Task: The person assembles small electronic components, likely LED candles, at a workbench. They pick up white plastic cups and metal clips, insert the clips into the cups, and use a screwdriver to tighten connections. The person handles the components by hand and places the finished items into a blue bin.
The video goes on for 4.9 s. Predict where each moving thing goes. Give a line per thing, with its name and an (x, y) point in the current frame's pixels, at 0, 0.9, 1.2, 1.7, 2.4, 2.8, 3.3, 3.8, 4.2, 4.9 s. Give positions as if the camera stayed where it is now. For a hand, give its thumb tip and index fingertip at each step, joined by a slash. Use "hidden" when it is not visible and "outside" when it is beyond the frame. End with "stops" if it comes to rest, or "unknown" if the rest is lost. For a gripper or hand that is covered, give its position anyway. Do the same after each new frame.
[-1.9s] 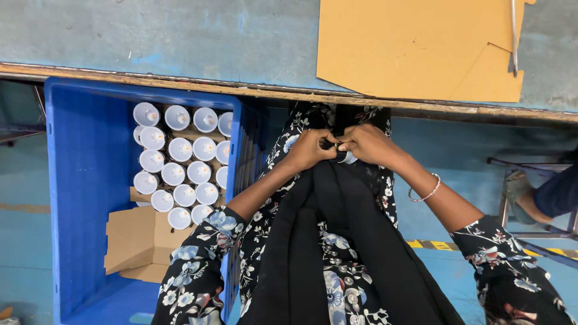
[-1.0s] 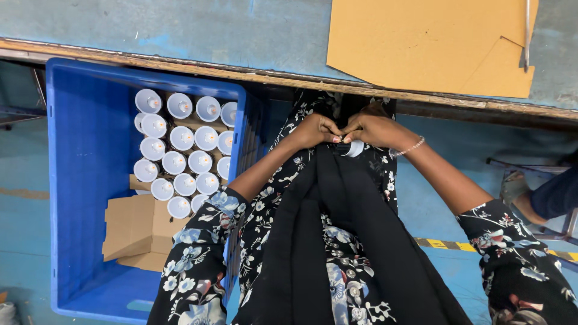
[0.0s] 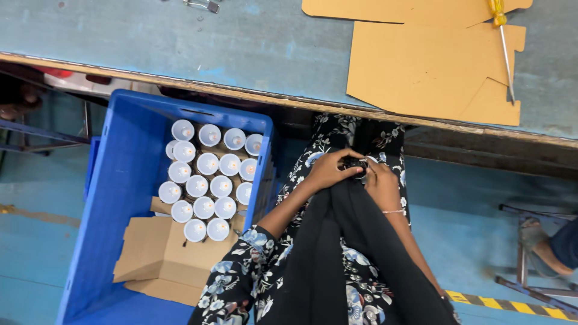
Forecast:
metal spring clip with black tip: (366, 163) outside outside outside hidden hidden hidden hidden hidden hidden
metal spring clip with black tip: hidden hidden hidden outside (356, 173) (358, 170) (359, 170) (356, 169) (363, 180) (353, 180)
left hand: (361, 171)/(360, 157) (363, 171)/(365, 152) (363, 168)/(365, 150) (363, 169)/(366, 154) (354, 167)/(353, 164) (354, 168)/(354, 165) (353, 163)/(355, 161) (352, 160)/(352, 164) (354, 174)/(358, 150) (346, 171)/(357, 159)
right hand: (369, 170)/(368, 158) outside outside outside (356, 174)/(357, 170) (357, 171)/(360, 168) (362, 166)/(366, 165) (357, 177)/(361, 166) (371, 175)/(362, 173) (359, 177)/(350, 177)

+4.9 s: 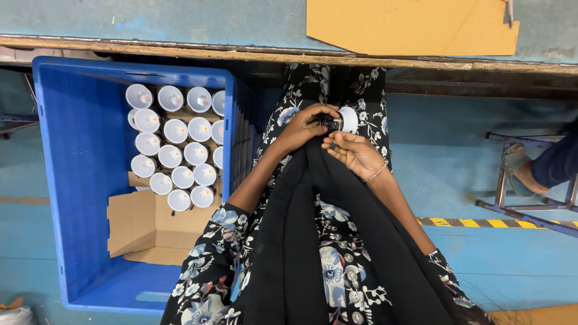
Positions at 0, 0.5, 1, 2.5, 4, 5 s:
metal spring clip with black tip: (335, 139) (335, 133) (336, 131) (337, 133) (333, 122) (332, 119)
left hand: (325, 131)/(336, 117) (332, 125)/(333, 120) (331, 127)/(334, 119) (336, 125)/(333, 120) (329, 126)/(330, 117) (329, 126)/(327, 118)
right hand: (340, 136)/(332, 136) (334, 139)/(329, 140) (337, 138)/(335, 138) (340, 136)/(338, 136) (336, 127)/(333, 115) (338, 122)/(331, 116)

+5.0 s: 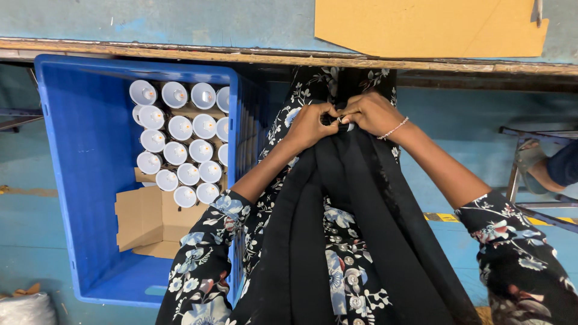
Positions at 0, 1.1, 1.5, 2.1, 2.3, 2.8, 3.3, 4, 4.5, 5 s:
white and black LED downlight: (340, 119) (350, 120) (346, 120) (341, 121) (341, 124) (341, 125) (344, 126) (347, 131) stops

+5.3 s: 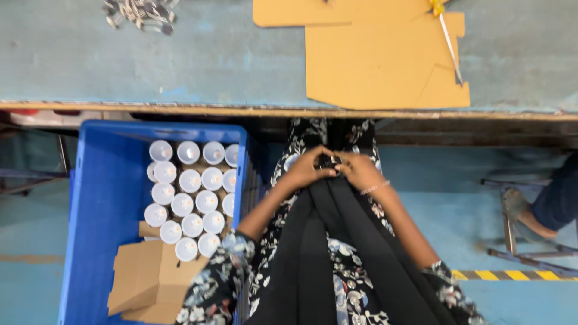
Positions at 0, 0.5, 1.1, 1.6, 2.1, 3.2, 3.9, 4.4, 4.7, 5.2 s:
white and black LED downlight: (331, 163) (320, 146) (303, 119) (349, 58) outside outside stops
metal spring clip with black tip: (336, 162) (379, 142) (351, 139) (393, 91) hidden (389, 6) (379, 10) (394, 2) (390, 9) (434, 9)
left hand: (333, 174)/(331, 157) (310, 162)/(307, 137) (282, 131)/(304, 127) (301, 127)/(312, 102) (288, 170)/(341, 181) (237, 30)/(243, 14) (207, 30)/(214, 31) (207, 39)/(212, 42) (208, 47)/(213, 47) (223, 52)/(229, 54)
right hand: (335, 166)/(334, 151) (379, 142)/(370, 129) (326, 152)/(325, 126) (374, 89)/(370, 82) outside (373, 9)/(371, 2) (365, 14)/(362, 15) (384, 7)/outside (387, 11)/(384, 7) (428, 1)/outside

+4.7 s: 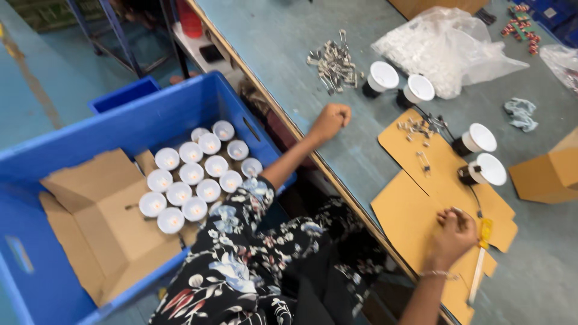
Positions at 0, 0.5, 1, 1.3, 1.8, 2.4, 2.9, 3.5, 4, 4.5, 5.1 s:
metal spring clip with black tip: (454, 215) (479, 242) (466, 234) (467, 228) (450, 213) (445, 206) (455, 194) (453, 176) (450, 203) (452, 178) (448, 193)
left hand: (340, 123)/(342, 125) (344, 133)/(347, 137) (349, 131)/(352, 136) stops
right hand: (451, 214)/(452, 210) (479, 234)/(483, 234) (473, 227)/(469, 233) (469, 226)/(474, 231) (451, 218)/(452, 208) (445, 212)/(443, 207) (454, 194)/(456, 192) (455, 179)/(454, 177) (449, 206)/(451, 205) (453, 180)/(453, 179) (450, 194)/(450, 194)

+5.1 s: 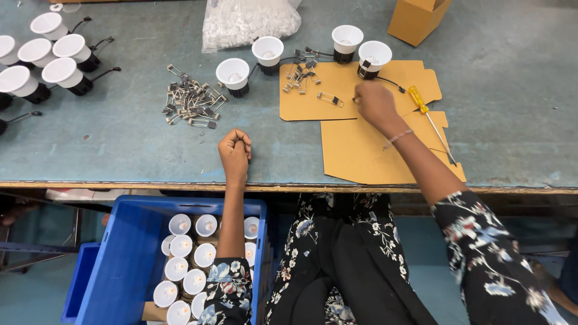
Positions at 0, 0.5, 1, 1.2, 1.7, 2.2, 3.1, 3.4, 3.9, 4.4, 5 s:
white and black LED downlight: (66, 76) (66, 76) (66, 76) (66, 76) (66, 76) (66, 76) (66, 76) (53, 72) (48, 106) (220, 129) (344, 120)
metal spring clip with black tip: (356, 99) (358, 96) (364, 99) (364, 100) (370, 103) (377, 97) (381, 90) (379, 89) (379, 85) (365, 94) (368, 88)
left hand: (242, 141)/(248, 143) (245, 141)/(251, 142) (245, 140)/(250, 141) (245, 140)/(250, 142) (246, 140)/(251, 141) (243, 141)/(249, 141) (84, 92)/(41, 78) (78, 83)/(61, 87) (50, 106)/(52, 115) (196, 120)/(202, 110) (346, 97)/(330, 109)
right hand: (358, 99)/(358, 98) (361, 97)/(361, 95) (364, 102)/(365, 99) (366, 101)/(367, 98) (372, 105)/(372, 104) (373, 100)/(376, 99) (373, 89)/(376, 91) (371, 87)/(375, 90) (376, 87)/(378, 78) (382, 90)/(381, 86) (379, 87)/(377, 86)

